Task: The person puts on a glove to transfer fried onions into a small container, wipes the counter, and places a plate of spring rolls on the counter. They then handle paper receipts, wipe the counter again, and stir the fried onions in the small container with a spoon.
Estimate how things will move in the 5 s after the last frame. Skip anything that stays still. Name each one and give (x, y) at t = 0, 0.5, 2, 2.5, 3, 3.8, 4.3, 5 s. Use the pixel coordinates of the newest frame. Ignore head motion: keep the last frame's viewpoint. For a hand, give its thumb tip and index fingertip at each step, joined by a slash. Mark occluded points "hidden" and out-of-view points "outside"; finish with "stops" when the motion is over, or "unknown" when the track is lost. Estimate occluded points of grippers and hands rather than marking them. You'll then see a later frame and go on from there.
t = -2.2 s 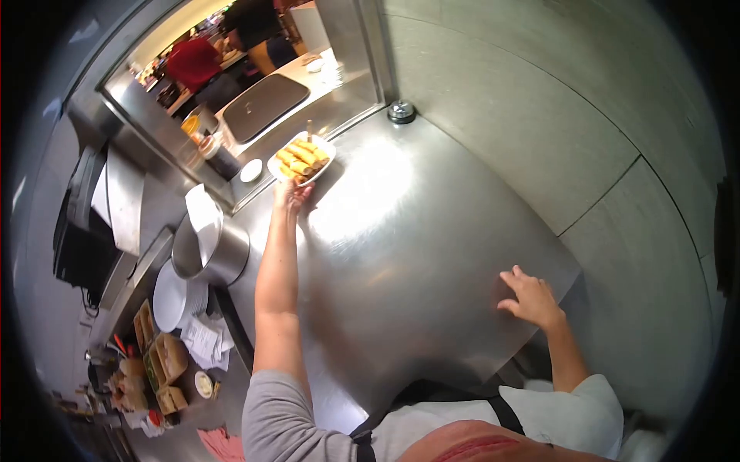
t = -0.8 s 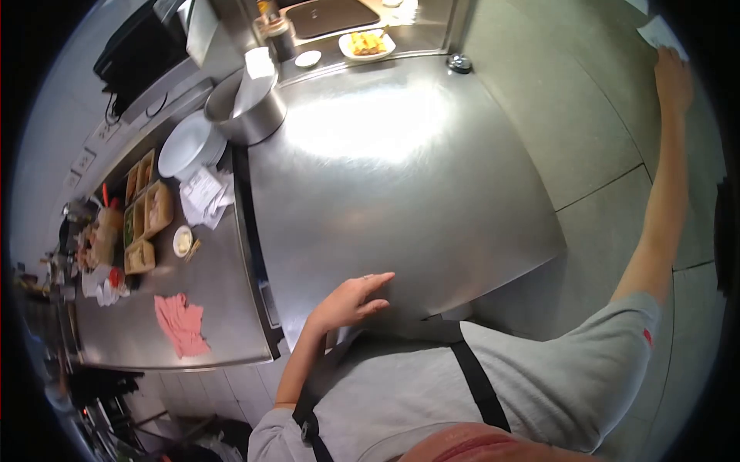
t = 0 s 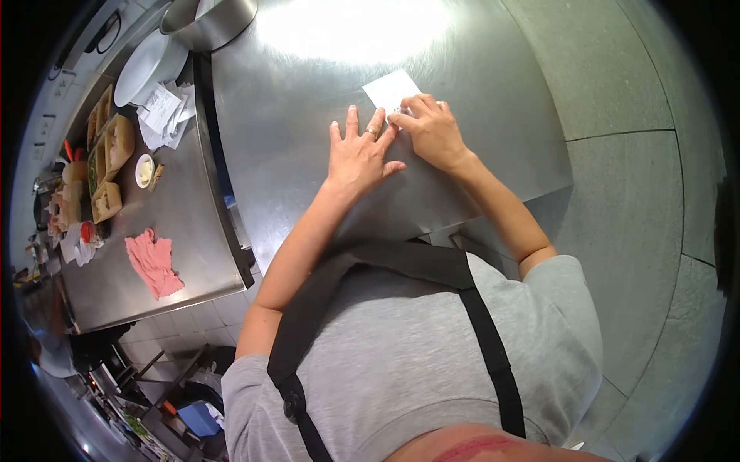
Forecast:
pink cleaning cloth: (153, 262) (153, 262) (153, 262) (153, 262) (153, 262) (149, 262) (127, 236) (145, 230)
left hand: (400, 162)/(394, 121) (397, 160)/(393, 121) (134, 82)/(105, 106) (142, 69)/(129, 80) (141, 83)/(123, 91) (147, 248)/(136, 248) (120, 222)/(115, 217) (99, 226)/(91, 221)
right hand: (413, 116)/(403, 112) (406, 89)/(415, 80) (372, 156)/(374, 151) (374, 158)/(378, 151) (369, 159)/(372, 151) (350, 147)/(358, 147) (322, 166)/(328, 167) (195, 216)/(196, 210)

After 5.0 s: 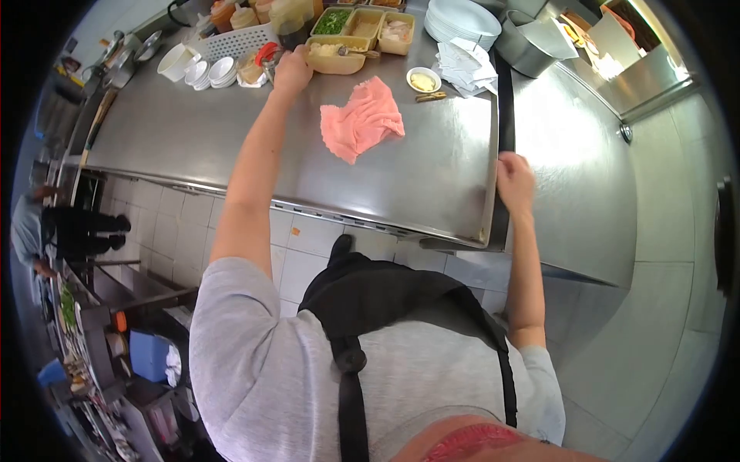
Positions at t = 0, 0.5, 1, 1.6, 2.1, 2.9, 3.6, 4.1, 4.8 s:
pink cleaning cloth: (362, 119) (368, 108) (321, 98) (423, 187) (382, 174) (329, 130) stops
wooden clothespin: (430, 97) (430, 97) (430, 97) (430, 97) (430, 100) (413, 152) (334, 260) (337, 253) (344, 234)
left hand: (313, 61)/(307, 48) (308, 72)/(299, 68) (296, 55)/(287, 54) (312, 75)/(308, 58) (346, 185)/(358, 176) (408, 172)/(417, 156) (310, 243)/(321, 232) (341, 199)/(347, 177) (341, 219)/(345, 221)
right hand: (501, 160)/(502, 157) (351, 111)/(371, 94) (313, 100)/(319, 85) (409, 184)/(423, 169) (445, 105)/(445, 96) (414, 169)/(411, 160) (343, 273)/(341, 273) (335, 264)/(331, 261) (344, 244)/(342, 243)

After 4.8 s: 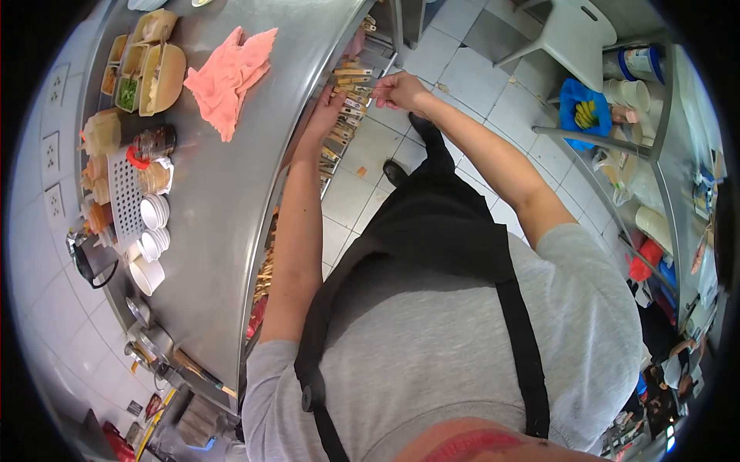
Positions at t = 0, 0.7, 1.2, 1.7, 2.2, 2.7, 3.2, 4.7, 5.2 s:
left hand: (341, 87)/(346, 85) (342, 95)/(338, 87) (352, 97)/(327, 85) outside outside outside outside outside outside
right hand: (374, 91)/(372, 94) (372, 91)/(366, 92) (411, 91)/(409, 92) (483, 24)/(477, 30) outside unknown

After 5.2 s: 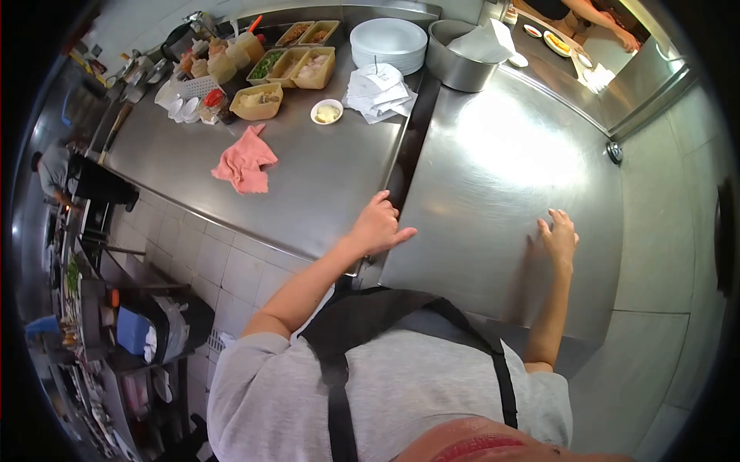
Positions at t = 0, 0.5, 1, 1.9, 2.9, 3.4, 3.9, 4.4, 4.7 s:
yellow tub of fried onions: (320, 33) (320, 33) (322, 32) (311, 22) (336, 166) (333, 163) (337, 164) (342, 166) (346, 165)
small metal spoon: hidden hidden hidden hidden (329, 179) (338, 152) (341, 149) (351, 153) (352, 160)
left hand: (411, 231)/(388, 227) (302, 95)/(303, 92) (307, 40)/(310, 38) (283, 34)/(284, 31) (348, 204)/(303, 161) (340, 193)/(296, 151) (339, 192)/(297, 148) (342, 195)/(309, 147) (342, 197)/(311, 146)
right hand: (543, 220)/(553, 209) (430, 226)/(455, 210) (431, 220)/(458, 212) (430, 222)/(456, 212) (335, 194)/(340, 183) (348, 152)/(348, 146) (350, 147)/(348, 141) (353, 149)/(355, 146) (354, 157)/(356, 155)

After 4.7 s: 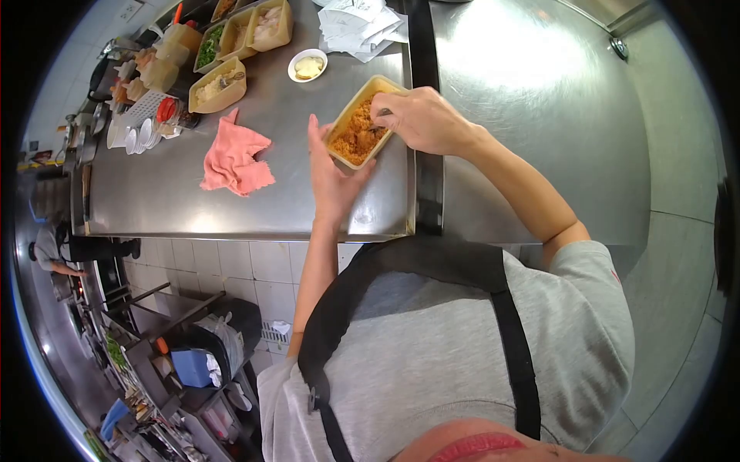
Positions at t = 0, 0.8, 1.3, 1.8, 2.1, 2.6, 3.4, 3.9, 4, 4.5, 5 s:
yellow tub of fried onions: (364, 122) (376, 115) (373, 115) (373, 114) (372, 113) (375, 114) (376, 113) (374, 112) (374, 111) (376, 110) (347, 60)
small metal spoon: (379, 117) (394, 93) (370, 128) (376, 121) (377, 120) (367, 121) (374, 130) (396, 104) (397, 109) (387, 93) (339, 82)
left hand: (372, 160)/(312, 114) (380, 151)/(326, 100) (381, 151)/(327, 99) (378, 151)/(327, 98) (378, 152)/(328, 99) (378, 150)/(328, 96) (386, 150)/(331, 98) (383, 148)/(328, 99) (381, 145)/(326, 95) (382, 150)/(330, 82) (343, 94)/(303, 42)
right hand: (381, 112)/(381, 109) (400, 88)/(401, 87) (378, 116)/(377, 113) (382, 115)/(380, 111) (381, 119)/(380, 115) (369, 119)/(365, 115) (385, 123)/(381, 120) (404, 93)/(403, 90) (406, 96)/(403, 93) (400, 94)/(395, 87) (469, 140)/(475, 102)

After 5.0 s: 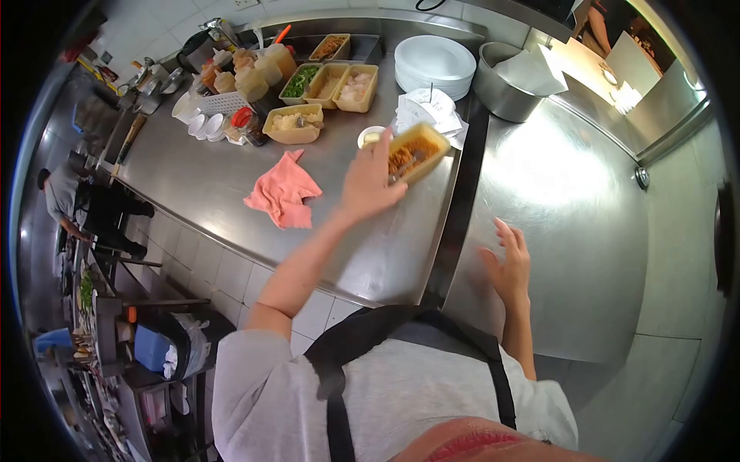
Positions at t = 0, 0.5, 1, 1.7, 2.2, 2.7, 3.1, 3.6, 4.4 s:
yellow tub of fried onions: (414, 155) (367, 31) (362, 43) (356, 49) (356, 49) (356, 49) hidden hidden hidden
left hand: (400, 181)/(386, 125) (372, 45)/(348, 16) (375, 54)/(348, 29) (339, 40)/(316, 40) (350, 149)/(348, 145) (242, 315)/(252, 323) (203, 380)/(205, 380) (201, 450)/(204, 452) (283, 440)/(287, 439)
right hand: (485, 248)/(499, 218) (498, 261)/(530, 246) (497, 259)/(529, 244) (495, 257)/(528, 243) (496, 261)/(522, 243) (461, 248)/(478, 221) (263, 303)/(255, 280) (176, 382)/(167, 379) (170, 432)/(167, 439)

